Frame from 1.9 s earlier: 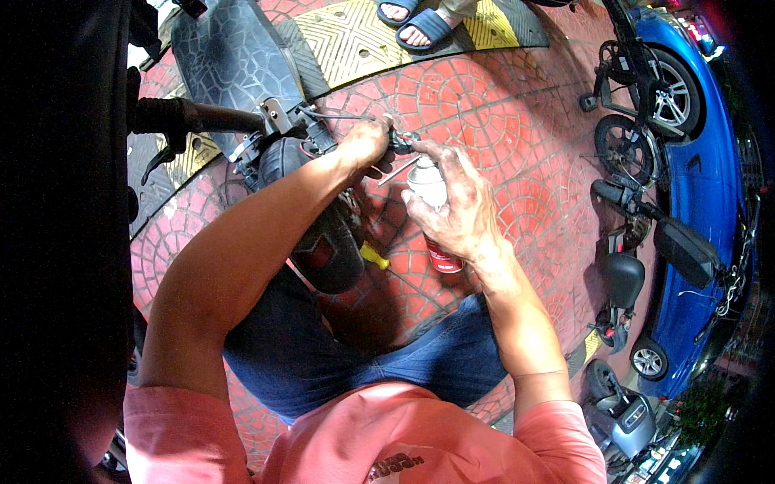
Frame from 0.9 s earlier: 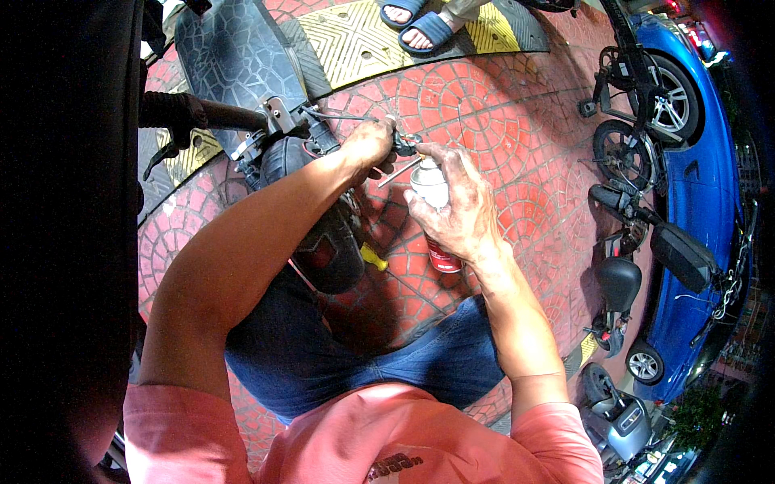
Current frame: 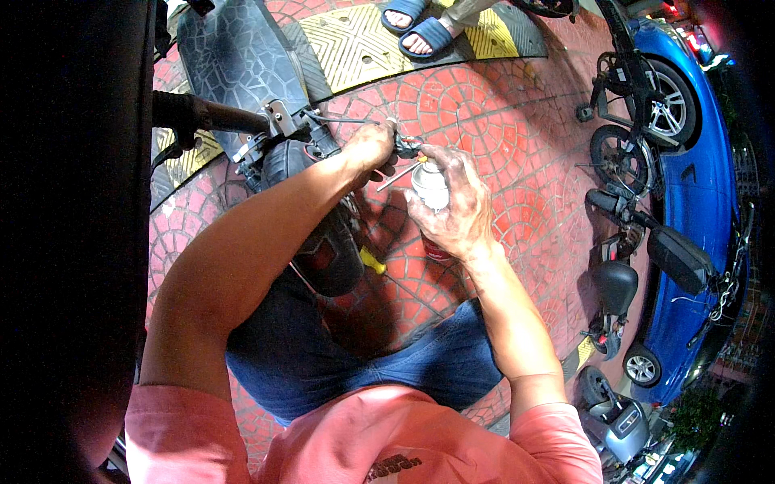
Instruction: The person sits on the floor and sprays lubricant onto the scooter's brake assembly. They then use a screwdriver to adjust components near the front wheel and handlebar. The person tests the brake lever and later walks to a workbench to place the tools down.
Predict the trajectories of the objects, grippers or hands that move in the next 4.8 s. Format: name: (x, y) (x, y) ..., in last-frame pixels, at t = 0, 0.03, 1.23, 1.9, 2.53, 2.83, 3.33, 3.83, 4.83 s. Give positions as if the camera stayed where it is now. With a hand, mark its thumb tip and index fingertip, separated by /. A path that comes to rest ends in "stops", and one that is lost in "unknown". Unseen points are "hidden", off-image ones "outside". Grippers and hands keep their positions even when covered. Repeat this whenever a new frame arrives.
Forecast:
red and white spray can: (434, 211) (433, 210) (430, 205) (453, 220) (444, 211) (442, 211) (462, 203) stops
left hand: (391, 120)/(395, 150) (391, 120)/(395, 150) (393, 122)/(396, 149) (388, 117)/(392, 140) (387, 116)/(394, 137) (391, 117)/(397, 139) (396, 138)/(397, 141) (394, 135)/(396, 134) (384, 125)/(391, 130)
right hand: (420, 192)/(431, 146) (419, 192)/(432, 145) (414, 193)/(432, 149) (438, 197)/(462, 151) (427, 197)/(442, 153) (426, 198)/(439, 154) (455, 173)/(484, 132) (446, 191)/(465, 144) (448, 183)/(460, 141)

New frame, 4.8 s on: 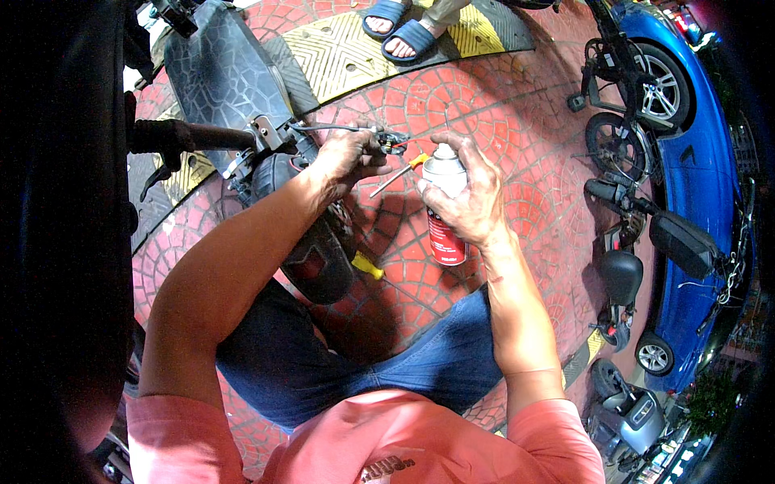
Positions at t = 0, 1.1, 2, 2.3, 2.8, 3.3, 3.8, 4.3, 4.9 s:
red and white spray can: (446, 208) (428, 211) (429, 211) (469, 160) (439, 176) (457, 221) (457, 221) (445, 239) (503, 231)
black brake caliper: (389, 143) (391, 143) (385, 146) (389, 138) (371, 111) (349, 117) (351, 107) (347, 101) (362, 116)
left hand: (369, 131)/(376, 136) (374, 133)/(379, 137) (375, 135)/(379, 142) (381, 133)/(386, 140) (349, 90)/(355, 115) (343, 134)/(345, 132) (352, 97)/(376, 76) (354, 74)/(354, 84) (371, 78)/(357, 110)
right hand: (431, 184)/(440, 141) (413, 189)/(418, 143) (412, 188)/(417, 137) (477, 139)/(514, 114) (437, 173)/(468, 143) (381, 121)/(376, 123) (484, 139)/(478, 142) (438, 263)/(452, 254) (508, 232)/(510, 213)

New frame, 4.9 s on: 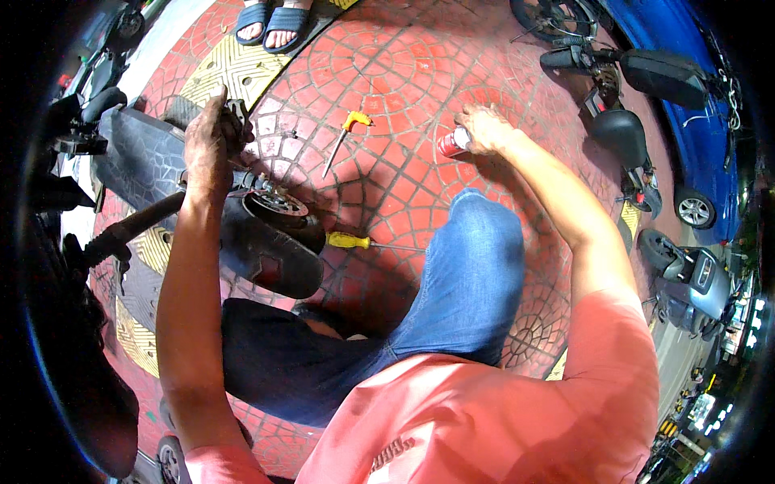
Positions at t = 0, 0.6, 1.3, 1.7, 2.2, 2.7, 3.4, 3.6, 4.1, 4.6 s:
black brake caliper: (236, 125) (239, 121) (212, 131) (211, 131) (214, 149) (222, 142) (226, 145) (229, 140) stops
long yellow-handled screwdriver: (366, 243) (366, 243) (395, 186) outside outside hidden hidden hidden hidden (71, 88)
left hand: (223, 91)/(230, 122) (224, 93)/(246, 112) (183, 109)/(202, 112) (173, 119)/(198, 117) (166, 134)/(198, 134) (180, 125)/(209, 124) (188, 122)/(216, 128) (190, 117)/(219, 123) (193, 118)/(222, 126) (198, 114)/(219, 120)
right hand: (471, 141)/(463, 121) (491, 143)/(499, 143) (452, 205)/(456, 206) outside unknown

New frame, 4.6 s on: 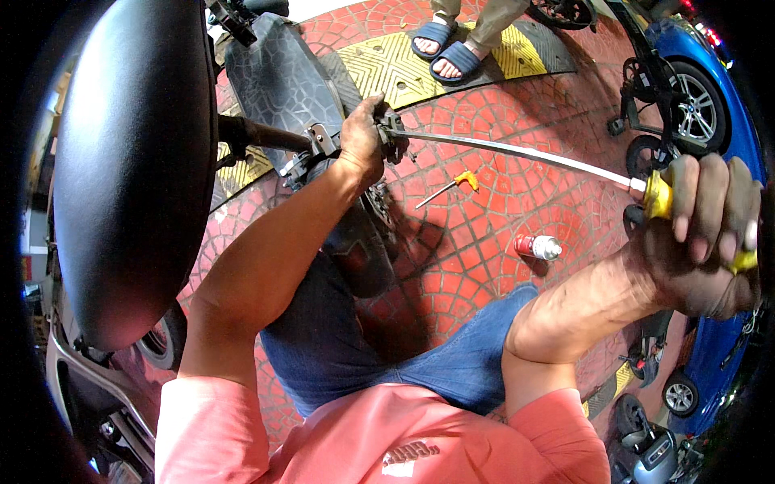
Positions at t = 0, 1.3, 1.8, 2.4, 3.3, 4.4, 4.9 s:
black brake caliper: (391, 134) (365, 126) (368, 125) (375, 124) (380, 122) (425, 154) (413, 178)
long yellow-handled screwdriver: (599, 173) (591, 181) (582, 179) (578, 173) (580, 141) (468, 194) (539, 173)
left hand: (375, 93)/(390, 113) (345, 83)/(363, 102) (351, 85)/(367, 101) (355, 88)/(366, 98) (368, 89)/(381, 102) (388, 175)/(429, 184) (372, 161)/(408, 161)

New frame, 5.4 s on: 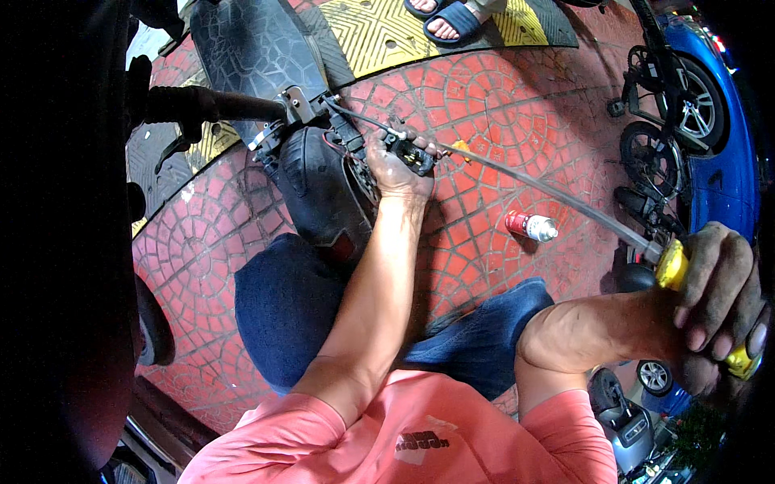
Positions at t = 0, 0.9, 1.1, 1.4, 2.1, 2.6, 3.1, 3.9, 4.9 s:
long yellow-handled screwdriver: (624, 234) (603, 221) (600, 217) (593, 216) (582, 179) (587, 160) (593, 165) (672, 210) (630, 215)
left hand: (380, 126)/(400, 135) (382, 130)/(402, 136) (383, 130)/(403, 136) (381, 131)/(402, 136) (384, 136)/(400, 143) (380, 134)/(400, 143) (384, 130)/(401, 137) (388, 120)/(406, 129) (355, 127)/(400, 137)

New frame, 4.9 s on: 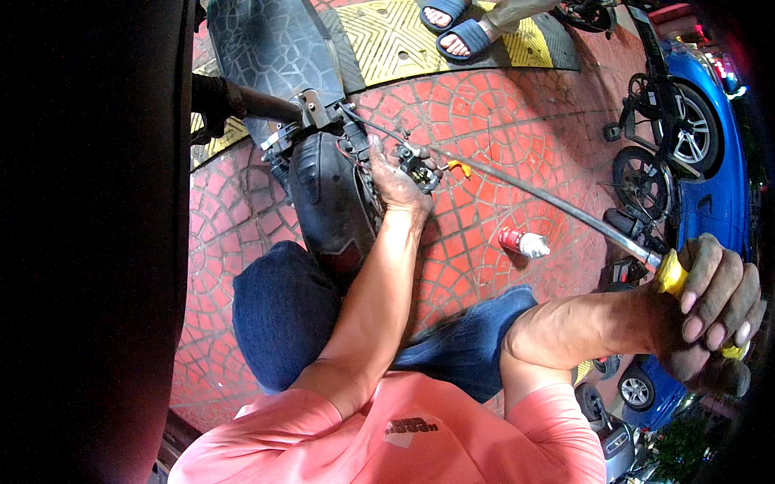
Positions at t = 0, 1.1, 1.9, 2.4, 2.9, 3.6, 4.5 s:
black brake caliper: (417, 168) (412, 167) (411, 164) (410, 167) (410, 167) (408, 166) (417, 147)
long yellow-handled screwdriver: (624, 241) (599, 231) (591, 221) (588, 212) (583, 211) (595, 145) (485, 195)
left hand: (365, 137)/(409, 150) (373, 137)/(408, 152) (378, 138)/(408, 151) (380, 138)/(403, 147) (381, 136)/(403, 150) (387, 136)/(404, 150) (391, 123)/(410, 128)
right hand: (731, 385)/(732, 341) (741, 338)/(740, 275) (743, 324)/(734, 254) (743, 316)/(733, 249) (743, 311)/(731, 250) (721, 133)/(704, 126) (463, 234)/(457, 217)

